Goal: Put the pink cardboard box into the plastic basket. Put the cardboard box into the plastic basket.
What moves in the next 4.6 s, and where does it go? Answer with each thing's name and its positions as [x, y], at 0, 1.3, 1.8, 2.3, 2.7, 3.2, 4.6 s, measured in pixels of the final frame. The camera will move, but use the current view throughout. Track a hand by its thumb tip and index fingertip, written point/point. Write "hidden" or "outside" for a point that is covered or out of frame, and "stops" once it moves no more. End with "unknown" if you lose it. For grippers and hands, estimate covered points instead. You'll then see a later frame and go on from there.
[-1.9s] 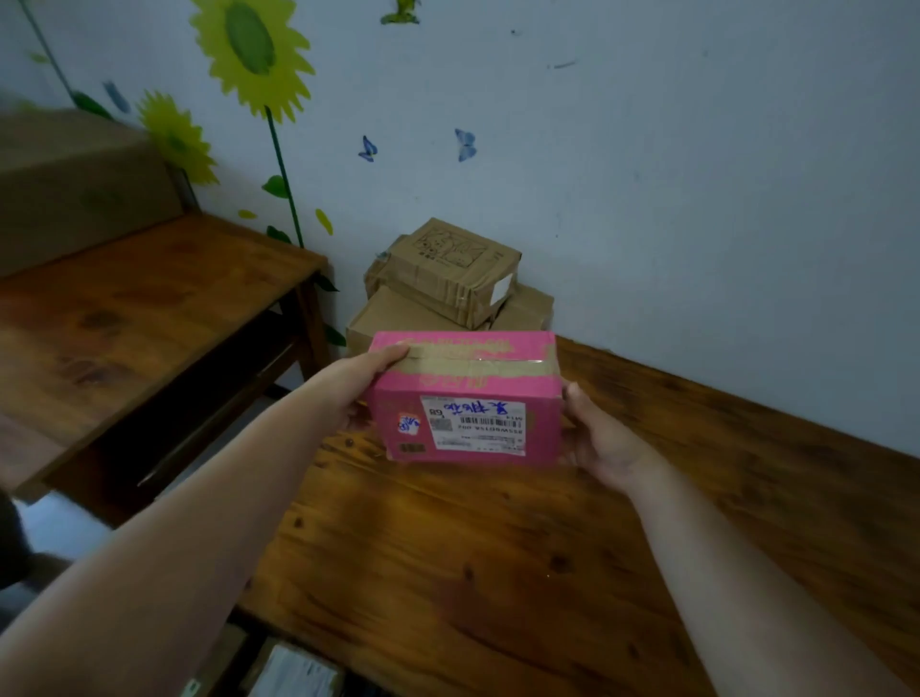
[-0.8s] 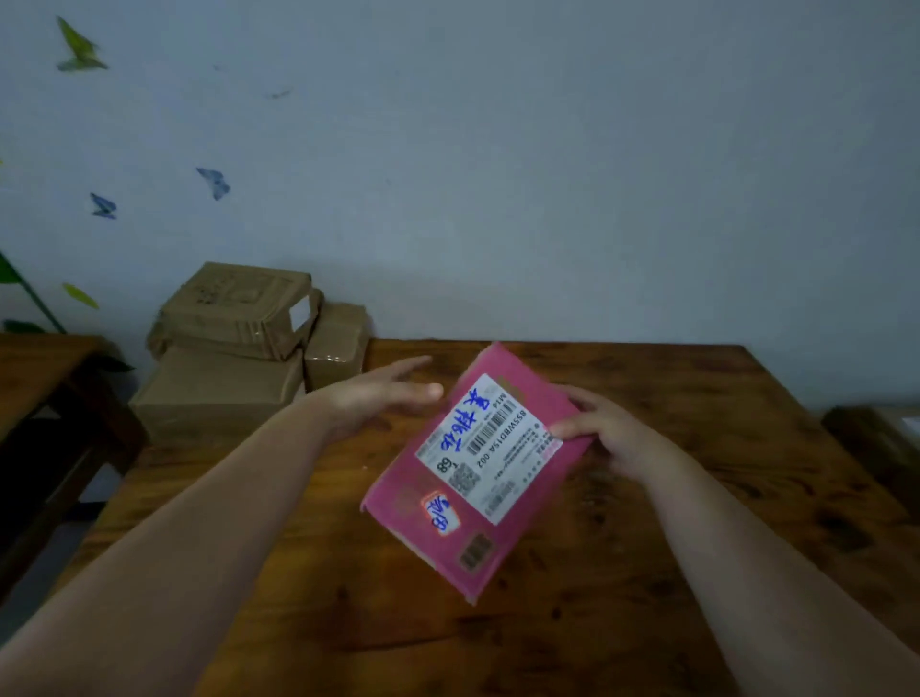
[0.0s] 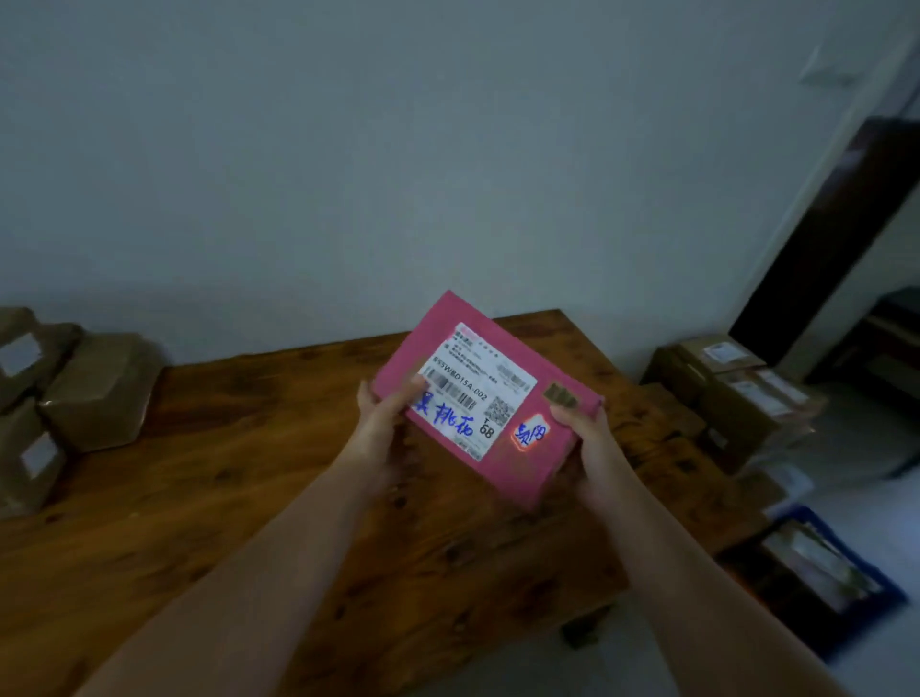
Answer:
pink cardboard box: [484, 398] outside [918, 503] [789, 601] [757, 629] [739, 631] outside
left hand: [428, 382]/[387, 376] [917, 426]/[910, 426] [878, 453]/[876, 448] [769, 542]/[765, 541] [757, 569]/[739, 564] [737, 580]/[728, 580] outside
right hand: [536, 412]/[558, 388] outside outside [831, 589]/[830, 595] [796, 629]/[795, 628] [785, 633]/[780, 640] outside

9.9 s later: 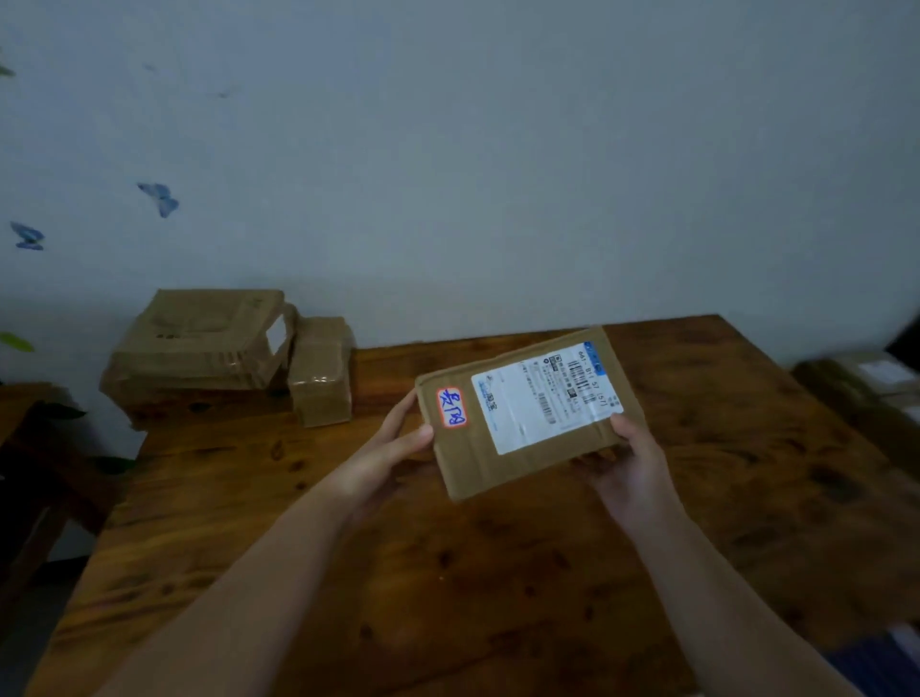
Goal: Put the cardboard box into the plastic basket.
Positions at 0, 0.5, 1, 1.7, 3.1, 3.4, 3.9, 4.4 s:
brown cardboard box with red-edged sticker: [528, 411] outside outside outside outside stops
left hand: [441, 433]/[430, 391] [860, 503]/[855, 500] outside outside [894, 605]/[889, 598] [887, 609]/[886, 604] [903, 612]/[893, 609] [912, 617]/[877, 609]
right hand: [603, 421]/[593, 403] outside outside outside outside outside outside outside

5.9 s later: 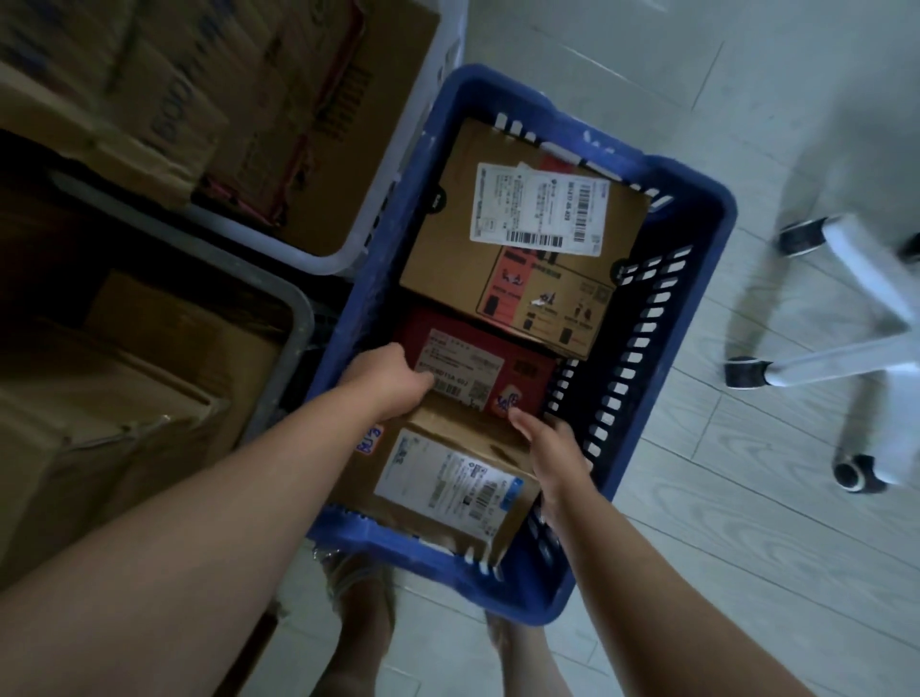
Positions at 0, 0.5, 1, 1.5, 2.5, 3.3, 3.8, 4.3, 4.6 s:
brown cardboard box with red-edged sticker: [438, 471] [454, 474] [451, 472] [487, 379] [473, 396] [452, 436] [461, 432] [478, 399] [474, 377]
left hand: [432, 369]/[407, 361] [400, 391]/[370, 396] [396, 394]/[369, 396] [416, 317]/[394, 317] [375, 350]/[416, 365] [351, 405]/[389, 414] [391, 413]/[340, 392] [407, 406]/[371, 367] [409, 389]/[369, 343]
right hand: [508, 411]/[534, 414] [528, 439]/[560, 440] [524, 443]/[553, 445] [555, 367]/[571, 379] [551, 372]/[518, 376] [590, 403]/[525, 410] [536, 439]/[558, 420] [541, 428]/[576, 391] [536, 411]/[571, 369]

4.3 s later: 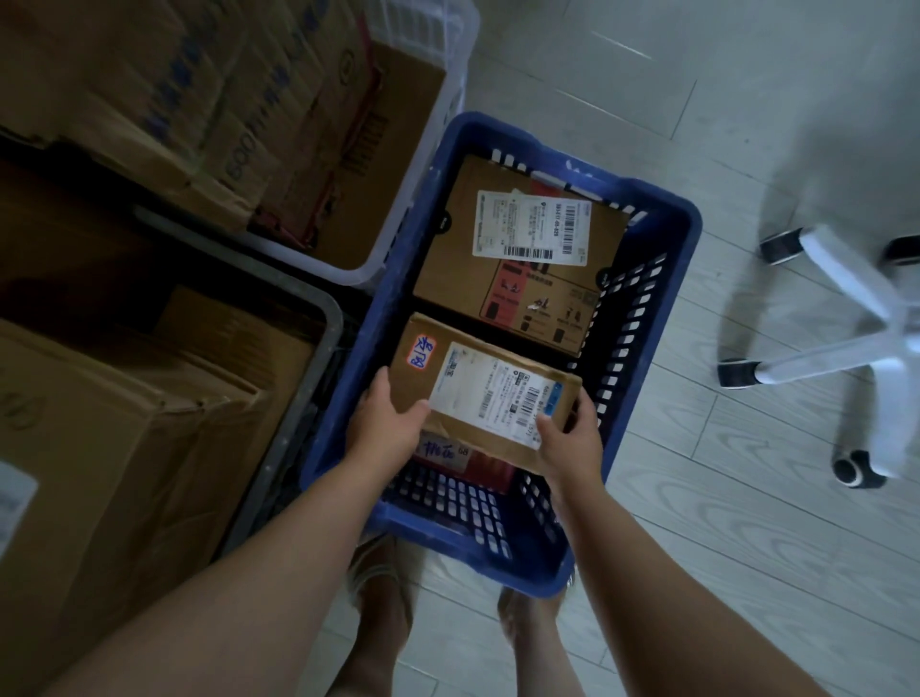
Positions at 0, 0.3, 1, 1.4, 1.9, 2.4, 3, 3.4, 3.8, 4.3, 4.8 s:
brown cardboard box with red-edged sticker: [483, 392] [480, 374] stops
left hand: [421, 397]/[389, 366] [422, 384]/[387, 346] [434, 333]/[381, 276] unknown
right hand: [540, 417]/[571, 385] [535, 403]/[566, 366] [561, 389]/[614, 338] unknown

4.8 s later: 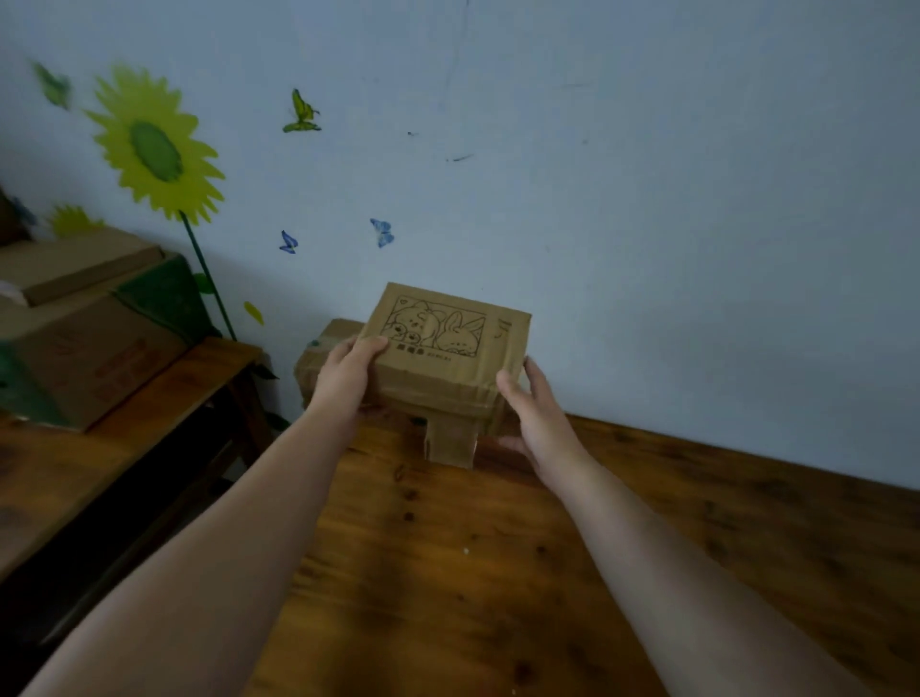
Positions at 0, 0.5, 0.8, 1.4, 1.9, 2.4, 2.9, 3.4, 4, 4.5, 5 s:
brown cardboard box with cartoon print: [444, 354] [518, 459] [545, 438] [556, 468] outside hidden hidden outside outside outside outside
left hand: [382, 335]/[366, 339] [463, 402]/[432, 434] [484, 438]/[466, 401] [480, 456]/[460, 449] [832, 619]/[799, 620] outside unknown
right hand: [488, 373]/[510, 352] [604, 536]/[624, 423] [618, 552]/[647, 425] [670, 483]/[625, 476] outside unknown

